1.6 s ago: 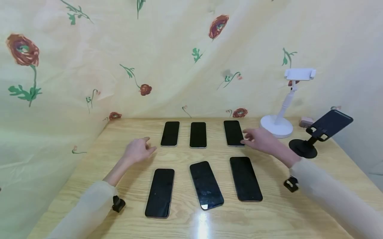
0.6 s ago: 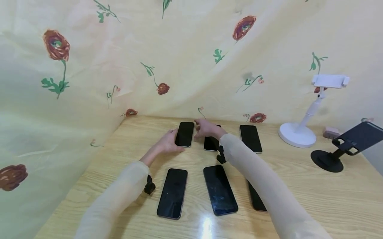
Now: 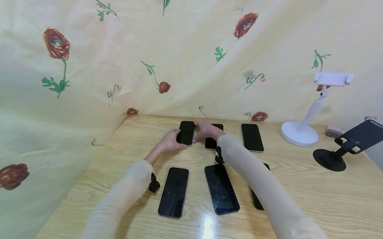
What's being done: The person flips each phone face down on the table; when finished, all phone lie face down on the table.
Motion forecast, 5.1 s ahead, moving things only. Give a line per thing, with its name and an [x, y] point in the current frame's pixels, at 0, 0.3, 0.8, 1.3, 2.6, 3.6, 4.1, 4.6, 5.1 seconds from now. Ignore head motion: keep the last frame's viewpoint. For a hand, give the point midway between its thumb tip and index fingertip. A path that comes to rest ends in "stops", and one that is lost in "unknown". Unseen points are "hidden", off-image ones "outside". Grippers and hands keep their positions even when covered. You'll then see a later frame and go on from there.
white smartphone: [186, 133] [185, 133] [185, 132] [186, 130] [183, 128] [179, 129] [178, 130] [176, 130] [174, 132]
left hand: [190, 137] [189, 137] [190, 137] [190, 136] [188, 133] [184, 132] [182, 133] [179, 132] [176, 133]
right hand: [199, 131] [198, 131] [197, 129] [197, 127] [190, 126] [185, 129] [184, 132] [183, 135] [182, 138]

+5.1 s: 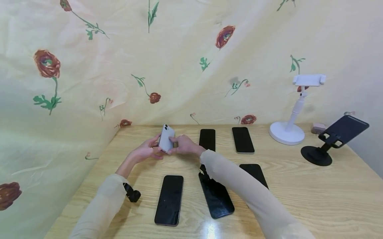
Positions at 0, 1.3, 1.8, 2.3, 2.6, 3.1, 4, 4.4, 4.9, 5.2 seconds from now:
left hand: [168, 140] [166, 146] [166, 147] [166, 149] [166, 149] [184, 143] [215, 145] stops
right hand: [175, 145] [176, 149] [176, 149] [176, 149] [179, 150] [212, 134] [222, 140] stops

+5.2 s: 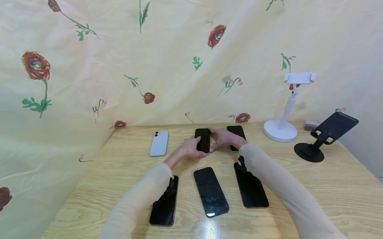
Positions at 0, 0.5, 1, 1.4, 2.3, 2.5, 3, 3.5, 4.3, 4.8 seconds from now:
white smartphone: [203, 141] [202, 140] [202, 138] [202, 137] [199, 135] [199, 135] [197, 136] [195, 137] stops
left hand: [209, 145] [209, 144] [208, 143] [209, 142] [206, 139] [205, 139] [203, 138] [202, 138] stops
right hand: [215, 139] [215, 137] [214, 136] [213, 134] [208, 131] [207, 131] [204, 131] [202, 132] [200, 132] [197, 135]

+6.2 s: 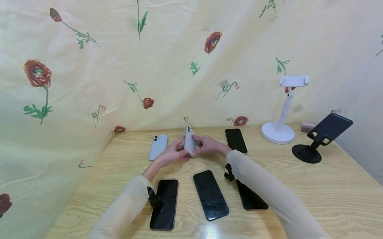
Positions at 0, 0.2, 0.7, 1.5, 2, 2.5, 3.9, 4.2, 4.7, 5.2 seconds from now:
left hand: [192, 143] [192, 143] [190, 144] [190, 147] [191, 149] [190, 149] [229, 148] [239, 145] [241, 145] [241, 149]
right hand: [198, 144] [198, 144] [198, 145] [198, 146] [197, 147] [197, 147] [250, 136] [252, 141] stops

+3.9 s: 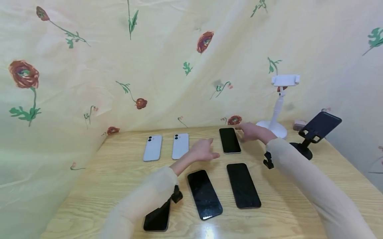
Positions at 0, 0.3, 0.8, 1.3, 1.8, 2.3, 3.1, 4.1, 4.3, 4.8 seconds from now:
white smartphone: [230, 140] [230, 141] [230, 141] [230, 140] [230, 140] [229, 140] [228, 137] [225, 135] stops
left hand: [223, 147] [233, 144] [235, 144] [235, 148] [235, 148] [235, 146] [233, 144] [233, 140] [233, 139] [232, 132]
right hand: [243, 135] [245, 140] [244, 141] [244, 141] [244, 141] [243, 141] [241, 136] [234, 134] stops

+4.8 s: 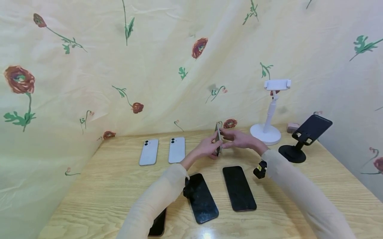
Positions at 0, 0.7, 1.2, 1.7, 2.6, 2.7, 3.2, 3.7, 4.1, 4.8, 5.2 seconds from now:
white smartphone: [218, 139] [217, 140] [215, 140] [213, 141] [212, 142] [211, 142] [211, 144] stops
left hand: [227, 135] [224, 136] [222, 137] [220, 137] [214, 142] [213, 142] [211, 145] [211, 146] [213, 150] [210, 151] [182, 173]
right hand: [226, 137] [224, 138] [222, 139] [219, 140] [219, 145] [219, 145] [218, 148] [218, 148] unknown

